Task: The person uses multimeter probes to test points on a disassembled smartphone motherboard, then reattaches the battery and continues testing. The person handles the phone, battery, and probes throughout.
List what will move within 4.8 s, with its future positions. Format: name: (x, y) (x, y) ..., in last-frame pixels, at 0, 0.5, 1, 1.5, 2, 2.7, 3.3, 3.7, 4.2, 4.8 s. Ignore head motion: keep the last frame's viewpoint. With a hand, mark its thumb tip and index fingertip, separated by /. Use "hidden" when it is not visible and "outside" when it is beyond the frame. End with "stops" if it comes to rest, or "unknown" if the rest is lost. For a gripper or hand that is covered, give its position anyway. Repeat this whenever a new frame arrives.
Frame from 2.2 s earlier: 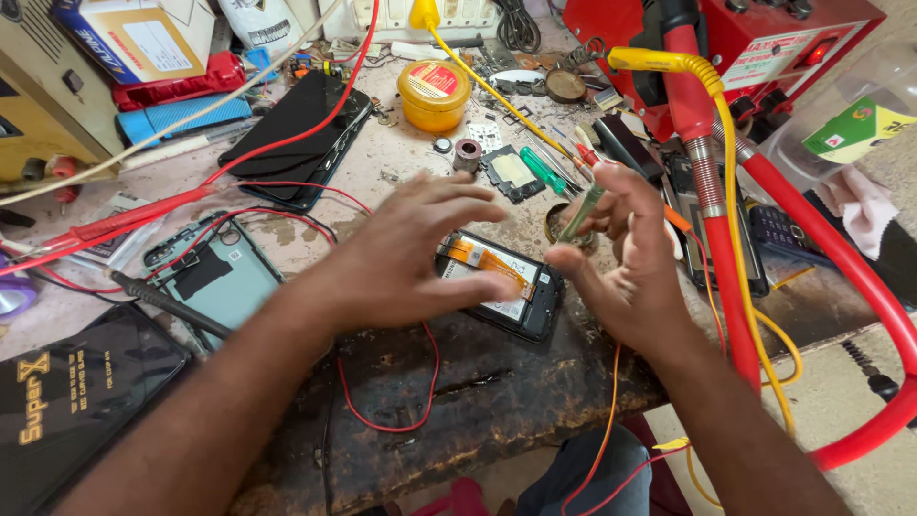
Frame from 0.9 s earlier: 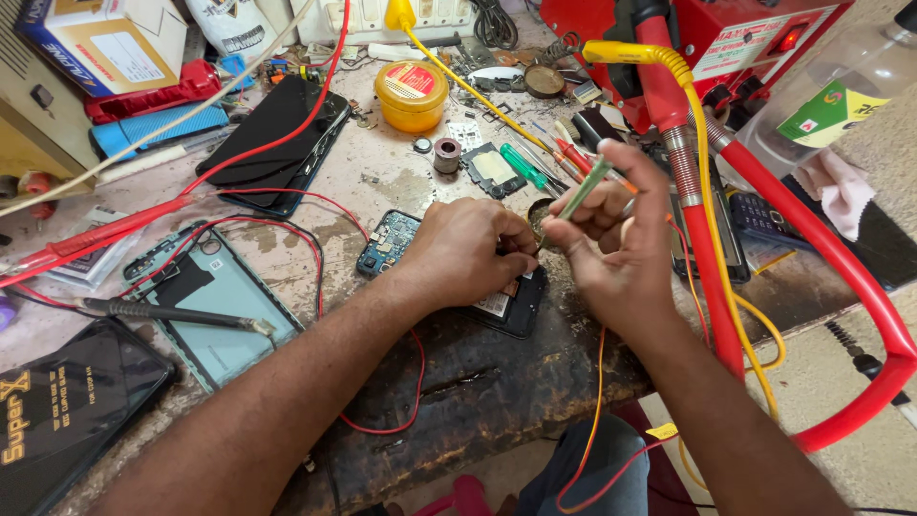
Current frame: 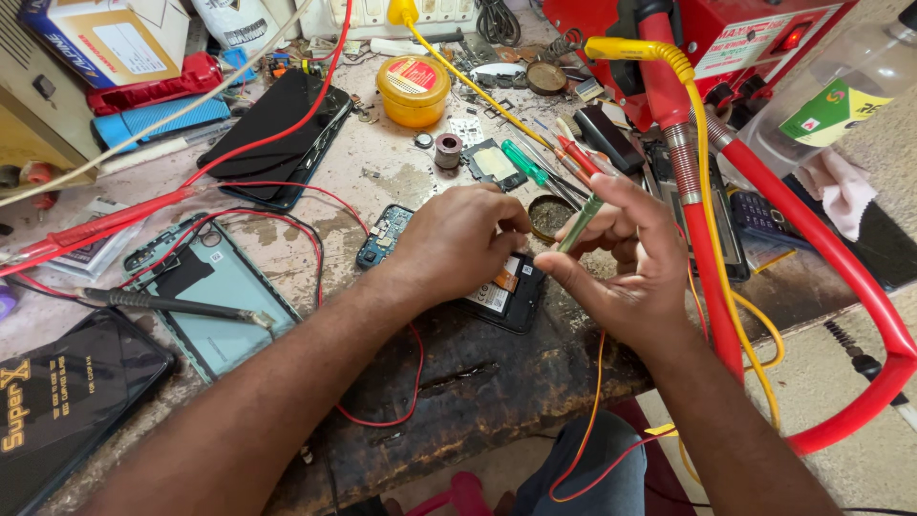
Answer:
green precision screwdriver: (579, 225) (574, 232) (584, 222) (587, 226) (589, 219) (614, 204) (590, 225) (579, 237) (576, 246) (565, 253)
left hand: (520, 241)/(519, 234) (511, 316)/(512, 267) (522, 307)/(528, 276) (523, 310)/(531, 281) (522, 308)/(534, 282) (511, 232)/(521, 227) (502, 330)/(505, 279) (491, 332)/(504, 281) (480, 328)/(510, 283) (513, 339)/(521, 293)
right hand: (543, 267)/(600, 182) (550, 269)/(598, 189) (560, 252)/(605, 178) (557, 263)/(611, 184) (556, 263)/(621, 174) (568, 245)/(651, 161) (558, 272)/(620, 178) (546, 285)/(606, 194) (541, 291)/(601, 206) (550, 282)/(588, 210)

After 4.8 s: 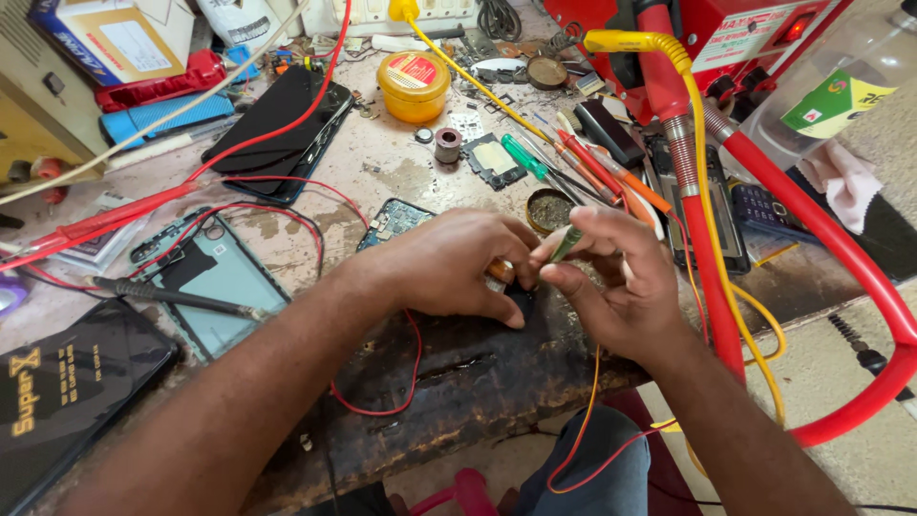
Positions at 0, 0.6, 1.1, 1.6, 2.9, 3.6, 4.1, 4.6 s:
green precision screwdriver: (565, 245) (575, 241) (578, 232) (579, 232) (561, 260) (552, 273) (560, 264) (561, 275)
left hand: (512, 331)/(521, 286) (515, 329)/(534, 289) (515, 307)/(529, 289) (518, 308)/(531, 287) (482, 332)/(512, 281) (485, 329)/(514, 239) (499, 346)/(521, 310) (500, 340)/(519, 319)
right hand: (549, 274)/(587, 202) (565, 265)/(598, 199) (569, 265)/(603, 190) (555, 271)/(605, 190) (540, 310)/(583, 215) (549, 310)/(580, 237) (544, 301)/(584, 228) (562, 308)/(594, 239)

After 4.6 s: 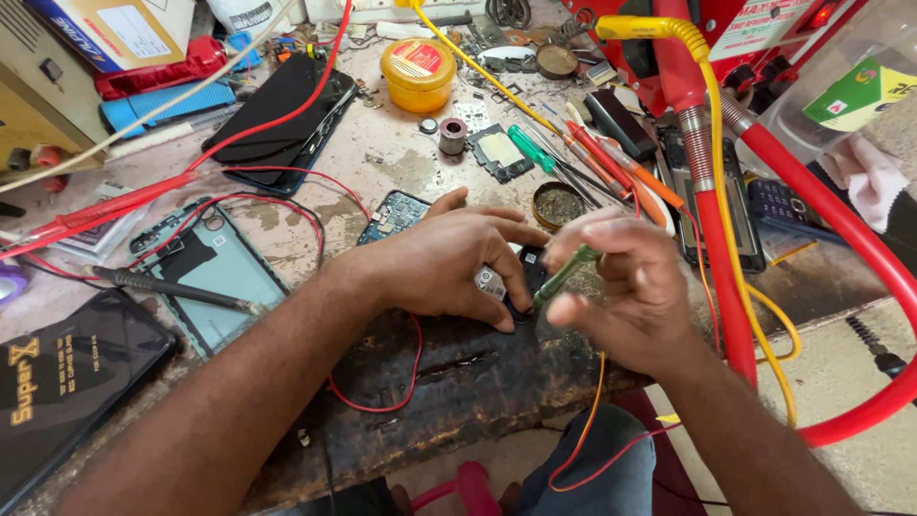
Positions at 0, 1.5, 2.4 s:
green precision screwdriver: (565, 272) (607, 204) (566, 223)
left hand: (501, 337)/(522, 316) (507, 217)/(512, 220) (495, 286)/(500, 264)
right hand: (565, 306)/(598, 236) (577, 240)/(660, 162) (540, 267)/(597, 175)

